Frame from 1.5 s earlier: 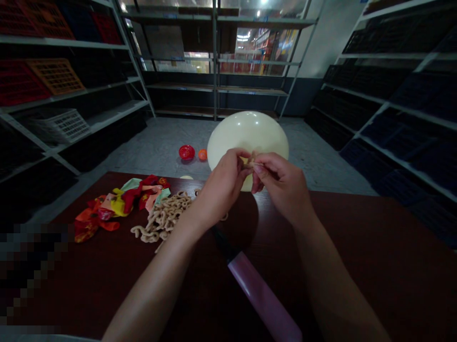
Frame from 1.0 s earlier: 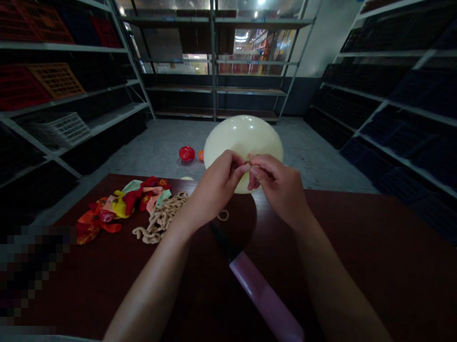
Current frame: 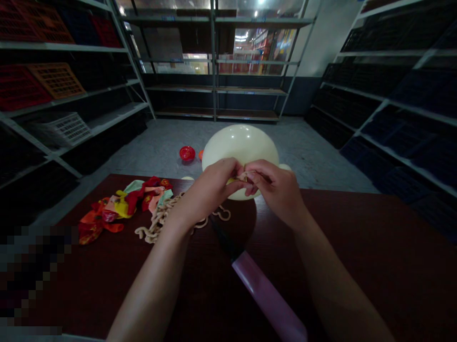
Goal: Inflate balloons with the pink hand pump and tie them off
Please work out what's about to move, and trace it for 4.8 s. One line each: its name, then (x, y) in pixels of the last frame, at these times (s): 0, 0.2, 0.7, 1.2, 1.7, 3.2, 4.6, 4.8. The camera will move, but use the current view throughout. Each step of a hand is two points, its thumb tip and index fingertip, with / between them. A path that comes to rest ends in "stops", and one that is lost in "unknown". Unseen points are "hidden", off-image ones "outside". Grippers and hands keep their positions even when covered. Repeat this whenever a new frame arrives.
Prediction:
cream inflated balloon: (241, 156) (244, 146) (245, 141) (247, 137) (240, 129) (261, 135) (254, 135) (253, 132)
left hand: (246, 182)/(241, 179) (248, 178)/(241, 176) (254, 174)/(246, 157) (251, 171)/(251, 169) (247, 168)/(246, 165) (237, 151)/(236, 159) (214, 142)/(217, 158) (216, 142)/(219, 157)
right hand: (248, 170)/(244, 176) (248, 171)/(246, 176) (254, 167)/(252, 170) (258, 164)/(254, 166) (251, 166)/(250, 171) (250, 170)/(246, 178) (238, 177)/(237, 186) (243, 175)/(240, 182)

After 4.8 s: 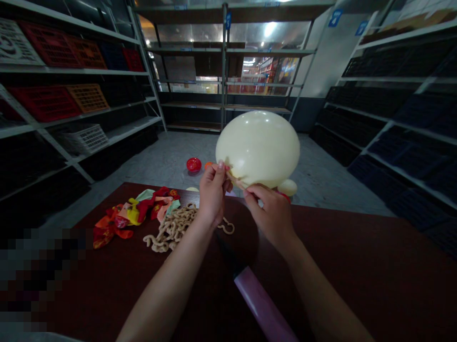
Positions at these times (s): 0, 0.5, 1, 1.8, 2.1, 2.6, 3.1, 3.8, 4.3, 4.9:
cream inflated balloon: (258, 149) (283, 108) (248, 223) stops
pink hand pump: (260, 302) (260, 302) (260, 302) (239, 316) (243, 322) outside outside outside outside outside
red printed balloon: hidden hidden hidden hidden hidden (193, 236) (181, 240) (186, 247) (193, 251) (194, 252)
left hand: (226, 162)/(227, 174) (252, 145)/(253, 144) (199, 191)/(202, 183) (149, 215)/(140, 209) (141, 207)/(142, 208) (186, 226)/(189, 226) (186, 241)/(189, 239) (194, 248)/(194, 246) (201, 255)/(203, 253) (203, 258)/(214, 253)
right hand: (248, 191)/(245, 198) (288, 176)/(281, 170) (265, 243)/(262, 236) (232, 289)/(232, 282) (240, 291)/(232, 284) (250, 328)/(228, 336) (247, 332)/(223, 326) (245, 333)/(222, 334) (246, 330)/(223, 321) (248, 325)/(226, 321)

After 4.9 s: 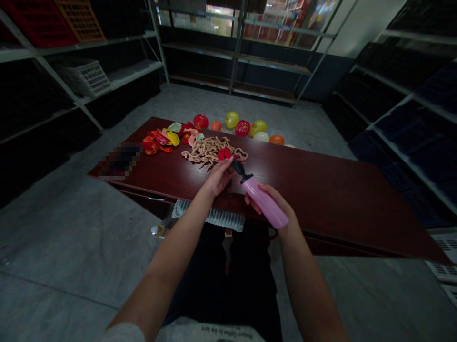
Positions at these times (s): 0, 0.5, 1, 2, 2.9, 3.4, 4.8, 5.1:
pink hand pump: (262, 199) (250, 200) (243, 184) (256, 172) (252, 176) (237, 177) (254, 177) (262, 174)
red printed balloon: (224, 154) (206, 159) (178, 150) (164, 123) (173, 125) (154, 117) (160, 136) (199, 122)
left hand: (232, 156)/(237, 157) (220, 140)/(230, 150) (194, 136)/(198, 151) (191, 116)/(196, 136) (194, 118)/(201, 137) (179, 115)/(185, 136) (175, 120)/(189, 133) (218, 120)/(232, 138)
right hand: (258, 185)/(243, 190) (240, 193)/(236, 184) (238, 185)/(244, 177) (254, 180)/(260, 174) (251, 182)/(253, 171) (238, 184)/(243, 175) (251, 183)/(255, 172) (253, 180)/(260, 170)

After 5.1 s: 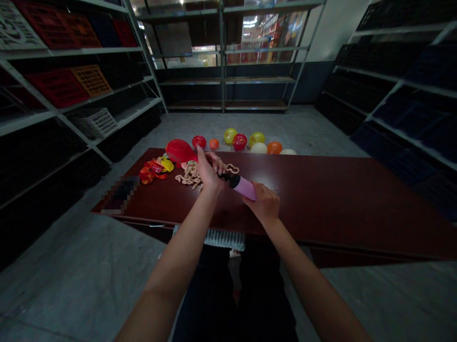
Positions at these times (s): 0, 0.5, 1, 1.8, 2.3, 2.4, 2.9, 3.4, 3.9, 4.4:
pink hand pump: (246, 189) (238, 190) (244, 189) (239, 190) (235, 191) (238, 190) (248, 187) (236, 191) (244, 187) (244, 188)
red printed balloon: (179, 151) (169, 157) (150, 158) (178, 157) (133, 151) (137, 152) (190, 154) (156, 158) (157, 143) (187, 154)
left hand: (197, 146)/(213, 159) (189, 148)/(198, 155) (166, 140)/(174, 158) (199, 148)/(206, 167) (160, 141)/(163, 156) (162, 142)/(166, 157) (213, 146)/(219, 163) (178, 147)/(181, 158) (177, 130)/(185, 148) (208, 146)/(217, 163)
right hand: (246, 194)/(251, 183) (244, 196)/(246, 185) (246, 194)/(250, 184) (244, 195)/(247, 185) (241, 196)/(242, 186) (243, 196)/(244, 185) (248, 191)/(254, 182) (240, 196)/(244, 186) (245, 193)/(250, 183) (246, 192)/(252, 183)

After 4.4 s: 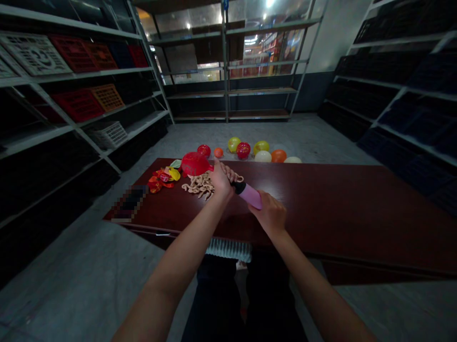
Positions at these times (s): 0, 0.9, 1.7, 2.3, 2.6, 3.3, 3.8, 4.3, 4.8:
pink hand pump: (251, 197) (251, 196) (243, 202) (248, 198) (251, 195) (241, 203) (247, 198) (250, 196) (259, 206)
red printed balloon: (195, 164) (154, 153) (169, 173) (152, 156) (180, 152) (157, 170) (141, 163) (188, 167) (152, 183)
left hand: (214, 156)/(223, 172) (175, 138)/(186, 157) (191, 159)/(202, 175) (174, 144)/(183, 160) (206, 146)/(214, 165) (183, 161)/(192, 175) (165, 149)/(176, 163) (212, 159)/(222, 175) (180, 171)/(186, 181)
right hand: (253, 201)/(258, 192) (253, 201)/(256, 192) (246, 206)/(250, 196) (251, 203)/(254, 194) (252, 202)/(257, 192) (243, 207)/(248, 196) (248, 203)/(252, 193) (253, 201)/(258, 192) (262, 211)/(265, 198)

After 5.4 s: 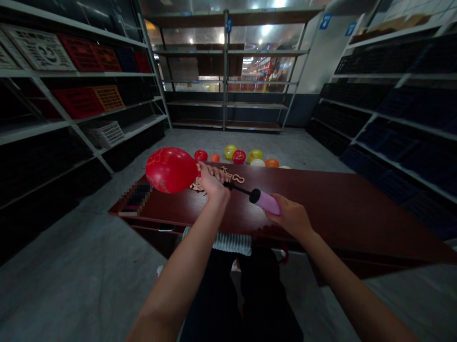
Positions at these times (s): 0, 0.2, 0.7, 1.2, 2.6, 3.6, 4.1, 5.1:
pink hand pump: (268, 203) (260, 199) (261, 209) (277, 204) (250, 198) (255, 193) stops
red printed balloon: (171, 170) (186, 171) (193, 182) (173, 179) (149, 162) (202, 149) (177, 135) (193, 150)
left hand: (199, 160)/(210, 175) (212, 163)/(222, 178) (215, 176)/(221, 185) (197, 170)/(202, 177) (179, 161)/(183, 170) (226, 154)/(231, 169) (202, 136)/(205, 149) (218, 155)/(223, 167)
right hand: (268, 208)/(270, 197) (261, 205)/(266, 197) (263, 217)/(266, 205) (278, 211)/(281, 200) (250, 205)/(254, 195) (251, 199)/(258, 191) stops

